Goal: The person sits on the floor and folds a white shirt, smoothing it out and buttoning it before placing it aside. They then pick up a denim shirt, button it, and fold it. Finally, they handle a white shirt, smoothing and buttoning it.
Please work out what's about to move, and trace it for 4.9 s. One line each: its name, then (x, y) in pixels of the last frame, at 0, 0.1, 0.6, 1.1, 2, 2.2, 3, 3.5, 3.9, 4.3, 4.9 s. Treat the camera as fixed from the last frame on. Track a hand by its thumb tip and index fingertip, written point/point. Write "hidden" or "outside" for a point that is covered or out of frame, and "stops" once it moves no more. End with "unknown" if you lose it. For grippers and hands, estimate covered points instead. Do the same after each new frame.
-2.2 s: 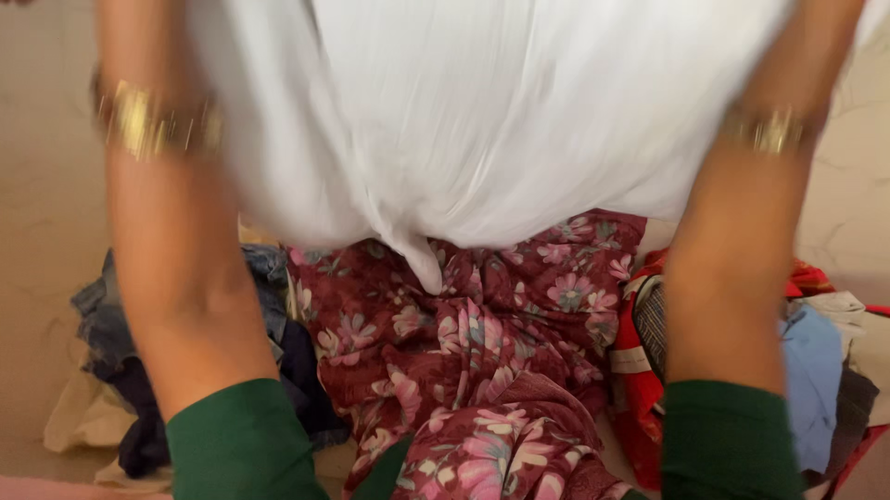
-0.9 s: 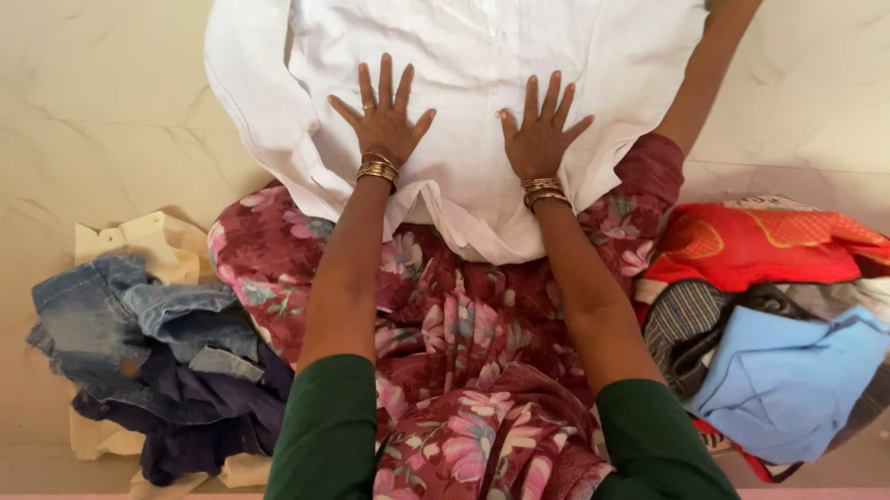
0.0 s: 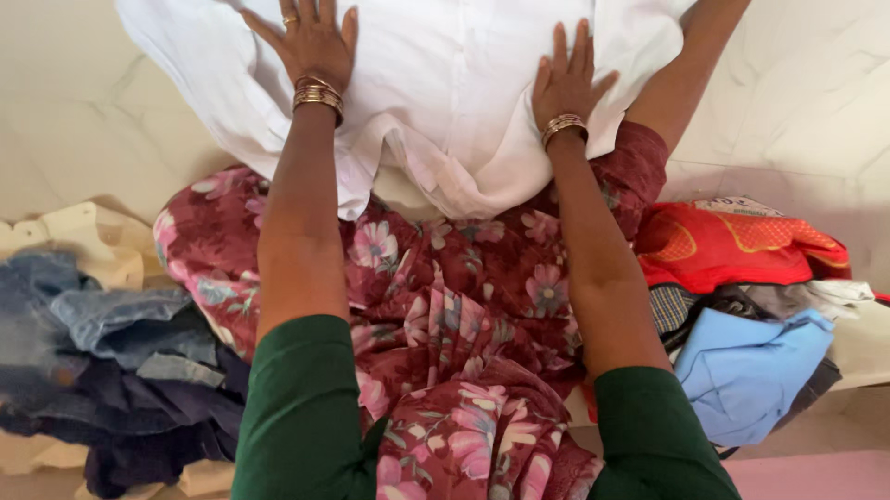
white button-up shirt: (438, 62) (439, 75) (431, 172) (428, 180) (426, 75) (419, 68) (422, 72) (422, 68) (422, 73) (426, 63) (420, 81)
left hand: (351, 14)/outside (348, 40)/(323, 3) (388, 252)/(389, 249) (439, 236)/(432, 233) (448, 234)/(441, 230) (447, 234)/(440, 229) (444, 235)/(438, 234) (443, 238)/(440, 231) (440, 238)/(440, 233) (450, 229)/(434, 223) (445, 229)/(434, 225)
right hand: (545, 61)/(560, 25) (546, 79)/(560, 45) (483, 254)/(476, 244) (461, 266)/(456, 260) (447, 248)/(446, 242) (445, 243)/(450, 237) (444, 247)/(451, 243) (444, 243)/(451, 240) (434, 263)/(450, 241) (444, 258)/(441, 249) (452, 244)/(451, 238)

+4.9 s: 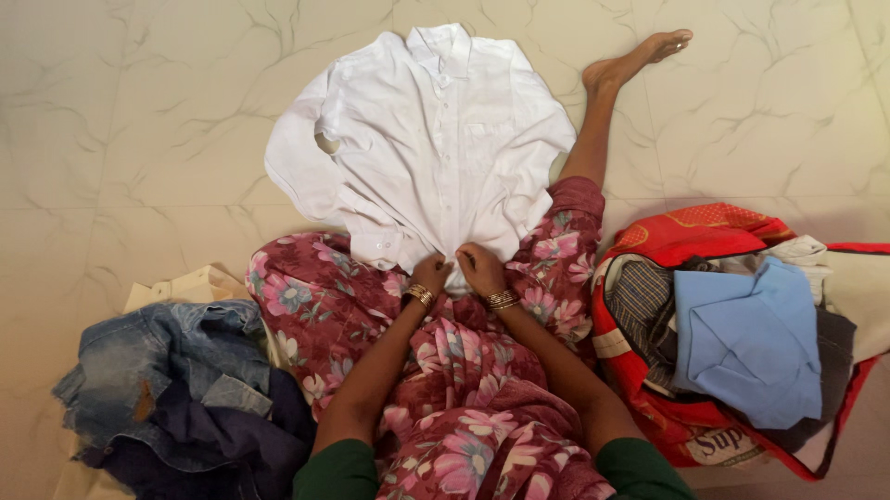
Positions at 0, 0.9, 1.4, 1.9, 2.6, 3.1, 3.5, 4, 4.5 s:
white button-up shirt: (427, 147) (427, 148) (430, 147) (429, 149) (440, 211) (431, 196) (427, 181) (425, 174) (428, 173)
right hand: (458, 258)/(457, 257) (454, 263)/(459, 262) (456, 266)/(459, 262) (459, 267)/(454, 259) (457, 293)/(453, 291) (452, 247)/(449, 241) (453, 255)/(457, 254) (453, 259)/(460, 258) (454, 256)/(457, 250)

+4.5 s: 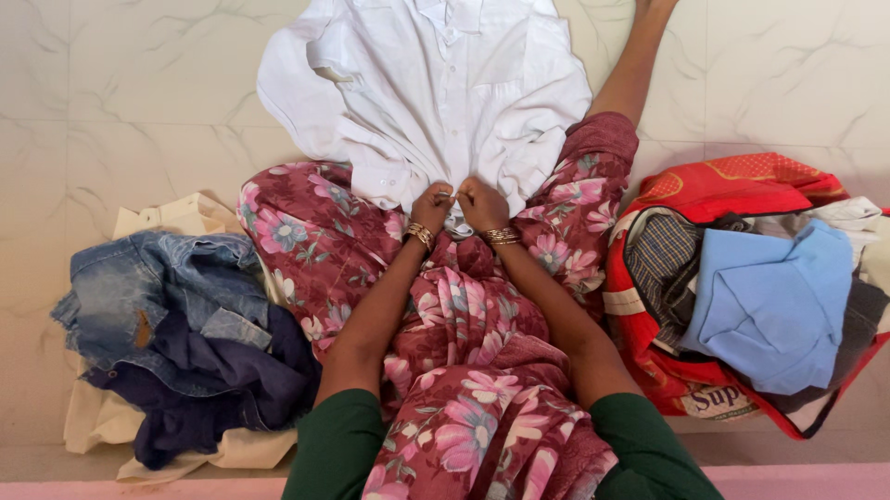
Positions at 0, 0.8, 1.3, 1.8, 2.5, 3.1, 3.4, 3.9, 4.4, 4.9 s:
white button-up shirt: (431, 94) (420, 96) (415, 108) (410, 115) (410, 115) (415, 110) (414, 114) (438, 137) (431, 159) (450, 147)
left hand: (452, 201)/(450, 193) (461, 170)/(446, 164) (444, 186)/(444, 180) (452, 188)/(449, 190) (448, 188)/(445, 188) (449, 190)/(447, 186) (447, 195)/(446, 190) (442, 188)/(445, 162) (431, 211)/(432, 208) (437, 155)/(430, 157)
right hand: (458, 194)/(461, 188) (462, 225)/(454, 221) (440, 202)/(433, 186) (450, 192)/(451, 187) (452, 195)/(449, 191) (457, 191)/(449, 174) (466, 185)/(464, 159) (483, 184)/(486, 163) (449, 186)/(452, 177) (452, 196)/(452, 192)

